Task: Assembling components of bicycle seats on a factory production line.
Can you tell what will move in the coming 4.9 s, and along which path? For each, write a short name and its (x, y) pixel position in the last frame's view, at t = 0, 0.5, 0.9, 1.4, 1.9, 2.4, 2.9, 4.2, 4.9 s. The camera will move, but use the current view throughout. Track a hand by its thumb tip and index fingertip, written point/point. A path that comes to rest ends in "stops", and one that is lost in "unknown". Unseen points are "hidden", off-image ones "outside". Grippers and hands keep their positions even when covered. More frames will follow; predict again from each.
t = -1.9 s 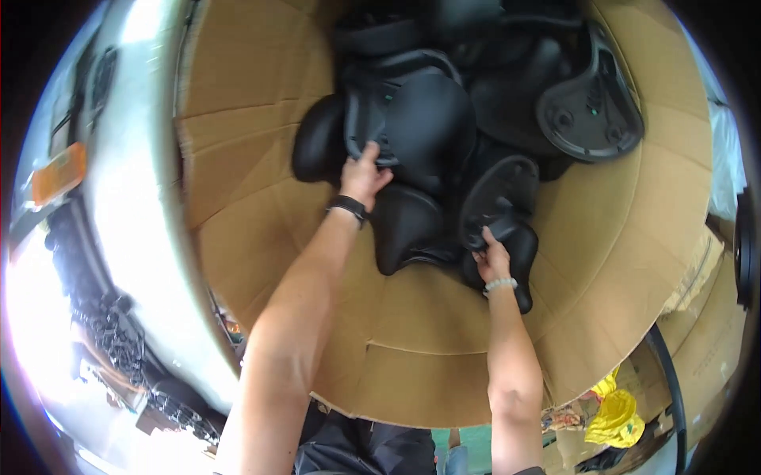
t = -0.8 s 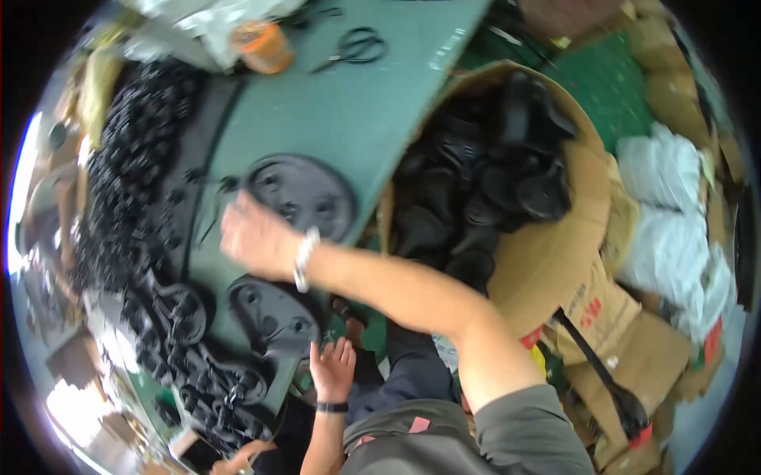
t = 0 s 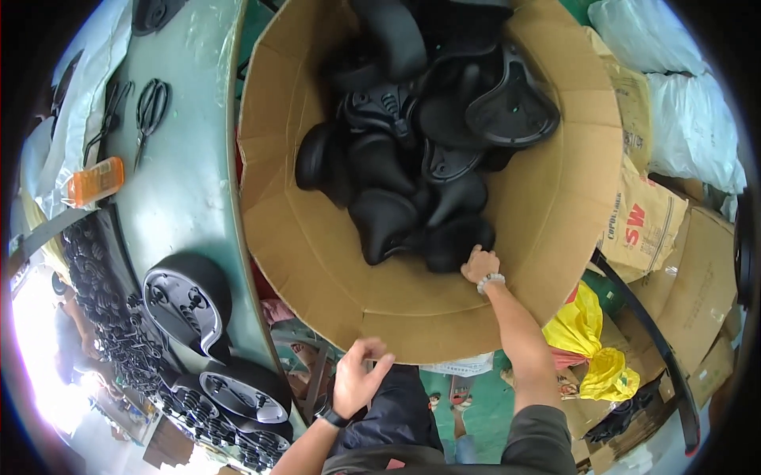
black bicycle seat: (458, 243) (329, 243) (348, 303) (286, 365) (233, 379) (214, 374) (208, 360) (188, 331) (171, 336)
black bicycle seat: hidden hidden (514, 100) (539, 117) (137, 194) (116, 254) (116, 254) (109, 275) (105, 286)
black wire seat rail: (148, 323) (148, 323) (148, 323) (148, 323) (148, 323) (148, 323) (142, 314) (112, 248) (112, 248)
left hand: (389, 363)/(378, 347) (361, 289)/(346, 278) (337, 392)/(308, 371) (293, 446)/(264, 431) (262, 438)/(250, 432) (248, 426)/(234, 428) (230, 414)/(218, 416) (198, 382)/(190, 378) (169, 369)/(176, 361)
right hand: (468, 266)/(480, 245) (466, 162)/(456, 159) (496, 104)/(488, 110) (549, 126)/(545, 120) (147, 162)/(156, 161) (178, 349)/(179, 326) (167, 332)/(158, 326) (112, 265)/(102, 257) (105, 306)/(100, 298)

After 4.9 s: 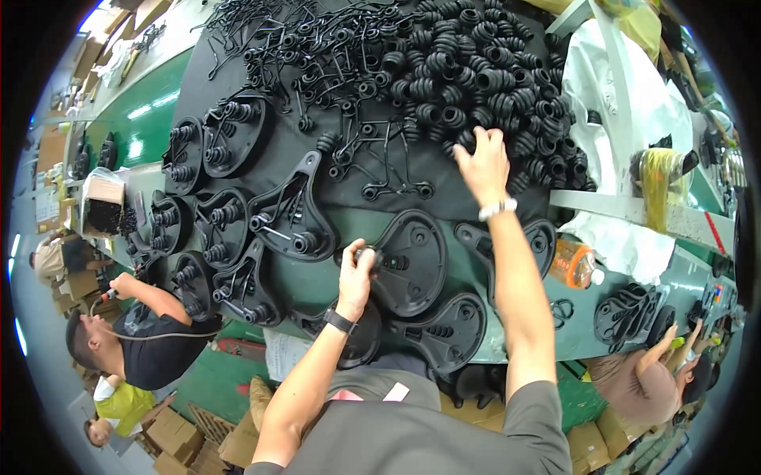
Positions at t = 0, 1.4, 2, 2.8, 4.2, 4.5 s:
black ribbed rubber spring: (466, 140) (416, 239) stops
black ribbed rubber spring: (366, 256) (417, 295) stops
black ribbed rubber spring: hidden (543, 182) (352, 274) (359, 352) (348, 357) (348, 357)
black ribbed rubber spring: hidden hidden (516, 174) (363, 331) (351, 320) (351, 320)
black ribbed rubber spring: hidden hidden hidden hidden (406, 231) (432, 254)
left hand: (370, 252)/(366, 241) (423, 309)/(421, 273) (363, 268)/(348, 259) (361, 365)/(356, 345) (425, 242)/(406, 211) (446, 266)/(439, 232)
right hand: (458, 148)/(471, 143) (529, 174)/(550, 177) (506, 172)/(527, 162) (367, 338)/(364, 316) (469, 155)/(486, 149) (490, 162)/(492, 156)

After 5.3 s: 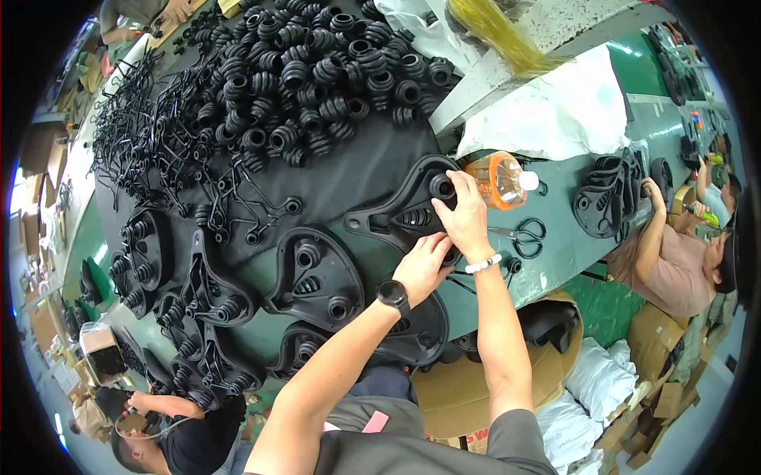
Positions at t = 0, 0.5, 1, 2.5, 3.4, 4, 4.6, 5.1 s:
black bicycle seat: (302, 349) (302, 349) (302, 349) (317, 351) (319, 357) (319, 356) (314, 361) (313, 361)
black wire seat rail: (493, 275) (493, 275) (473, 273) (303, 372) (301, 364) (301, 366) (310, 373) (308, 375)
black ribbed rubber spring: (307, 350) (307, 350) (307, 350) (323, 337) (315, 345) (314, 345) (308, 348) (299, 354)
left hand: (450, 270)/(451, 239) (446, 263)/(448, 234) (281, 358)/(267, 344) (306, 375)/(288, 356) (301, 380)/(285, 358) (300, 381)/(286, 358) (327, 345)/(311, 331) (331, 346)/(289, 325)
right hand: (436, 200)/(450, 171) (437, 198)/(454, 167) (480, 291)/(487, 261) (317, 378)/(301, 367) (300, 378)/(297, 370) (300, 384)/(294, 371) (335, 398)/(354, 363) (339, 389)/(363, 354)

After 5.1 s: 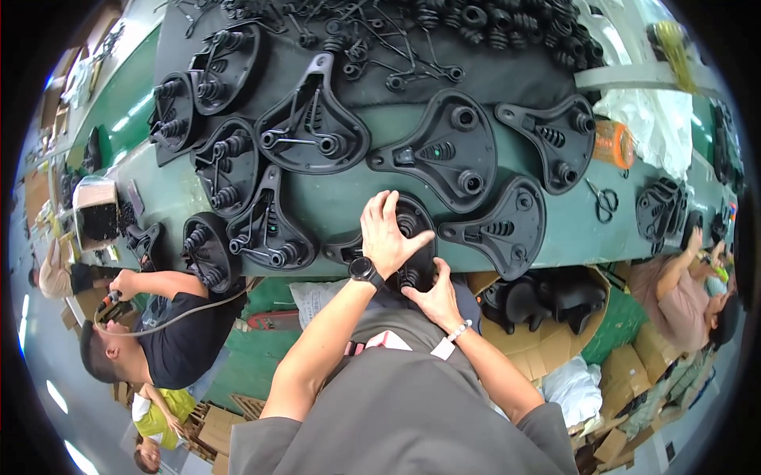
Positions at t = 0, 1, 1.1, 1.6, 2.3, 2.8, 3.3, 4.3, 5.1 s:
black bicycle seat: (402, 243) (321, 216) (267, 201) (172, 174) (196, 192) (175, 191) stops
black bicycle seat: (446, 151) (446, 151) (446, 151) (446, 151) (446, 151) (465, 148) (406, 197) stops
black wire seat rail: (398, 255) (315, 224) (259, 210) (165, 180) (187, 196) (166, 195) stops
black wire seat rail: (420, 62) (420, 62) (420, 62) (420, 62) (420, 62) (420, 62) (420, 62) (406, 207) (394, 204)
black ribbed rubber spring: (465, 118) (465, 118) (465, 118) (465, 118) (465, 118) (465, 118) (401, 174) stops
black ribbed rubber spring: (471, 183) (471, 183) (471, 183) (471, 183) (471, 183) hidden hidden hidden (434, 227)
black ribbed rubber spring: (411, 278) (337, 262) (283, 243) (188, 185) (207, 215) (175, 214) stops
black ribbed rubber spring: (407, 223) (331, 185) (264, 161) (160, 143) (193, 171) (163, 176) stops
left hand: (426, 233)/(396, 191) (325, 259)/(319, 260) (268, 240)/(267, 234) (172, 197)/(181, 200) (190, 213)/(191, 218) (218, 222)/(213, 218) (362, 242)/(352, 214) (369, 243)/(358, 207) (368, 242)/(357, 205)
right hand: (404, 290)/(437, 259) (362, 275)/(385, 214) (296, 254)/(319, 192) (292, 234)/(299, 220) (348, 235)/(360, 224) (430, 170)/(417, 135) (359, 234)/(355, 217) (406, 238)/(400, 220) (376, 233)/(370, 223)

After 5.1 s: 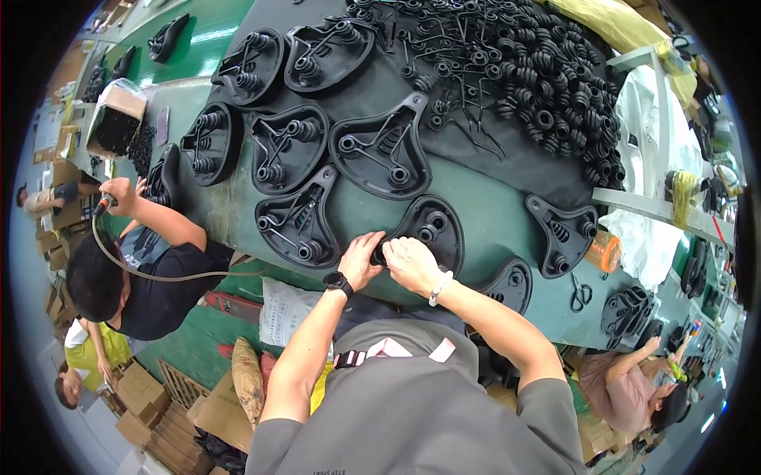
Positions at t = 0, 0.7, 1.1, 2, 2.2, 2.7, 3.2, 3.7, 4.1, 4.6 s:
black bicycle seat: (426, 240) (429, 247) (416, 243) (424, 268) (343, 251) (235, 232) (211, 227) (212, 214) (213, 209) (198, 199)
black wire seat rail: (416, 243) (424, 254) (409, 250) (423, 272) (351, 252) (249, 231) (233, 259) (240, 244) (242, 232) (217, 210)
black ribbed rubber spring: (436, 222) (434, 225) (443, 231) (466, 248) (406, 245) (312, 227) (323, 244) (341, 245) (340, 237) (322, 219)
black ribbed rubber spring: (442, 273) (434, 276) (431, 286) (424, 316) (341, 307) (232, 263) (229, 273) (241, 263) (233, 251) (209, 218)
left hand: (378, 267)/(381, 232) (444, 236)/(434, 211) (447, 226)/(437, 202) (414, 304)/(386, 275) (328, 276)/(310, 257) (226, 277)/(212, 250) (201, 312)/(184, 258) (208, 304)/(141, 269) (205, 289)/(143, 258) (181, 250)/(139, 223)
right hand: (394, 262)/(392, 252) (423, 288)/(441, 269) (426, 279)/(457, 250) (453, 263)/(459, 218) (387, 270)/(407, 210) (265, 256)/(303, 203) (256, 307)/(296, 209) (291, 282)/(306, 217) (292, 274)/(310, 210) (270, 252)/(279, 213)

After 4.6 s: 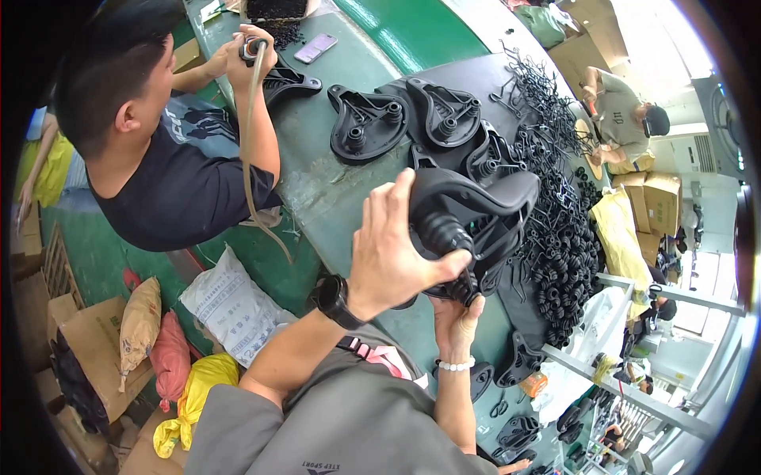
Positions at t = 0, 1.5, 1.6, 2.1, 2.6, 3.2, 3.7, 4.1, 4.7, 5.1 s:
black bicycle seat: (479, 380) (479, 380) (479, 380) (479, 380) (479, 380) (479, 380) (479, 380) (479, 380) (444, 362) (446, 338)
black bicycle seat: (470, 223) (362, 222) (349, 218) (338, 222) (329, 196) (328, 164) (376, 182) (547, 271) stops
black wire seat rail: (487, 252) (362, 219) (349, 215) (337, 218) (329, 191) (328, 160) (373, 177) (552, 270) stops
black ribbed rubber spring: (465, 286) (389, 261) (380, 257) (379, 264) (351, 238) (331, 226) hidden hidden hidden hidden
black ribbed rubber spring: (444, 234) (332, 223) (324, 220) (323, 229) (308, 198) (305, 181) hidden hidden hidden hidden
left hand: (458, 255)/(407, 168) (331, 219)/(313, 205) (323, 215)/(310, 205) (323, 226)/(307, 217) (305, 194)/(292, 189) (307, 174)/(286, 168) (287, 177)/(278, 180) (333, 281)/(327, 275) (412, 341)/(392, 329) (417, 330)/(408, 313)
right hand: (484, 300)/(458, 266) (390, 256)/(394, 258) (378, 252)/(384, 255) (376, 258)/(378, 262) (350, 233)/(350, 243) (330, 225)/(323, 234) (315, 216)/(323, 238) (463, 348)/(463, 345) (452, 365)/(451, 363) (454, 356)/(453, 359)

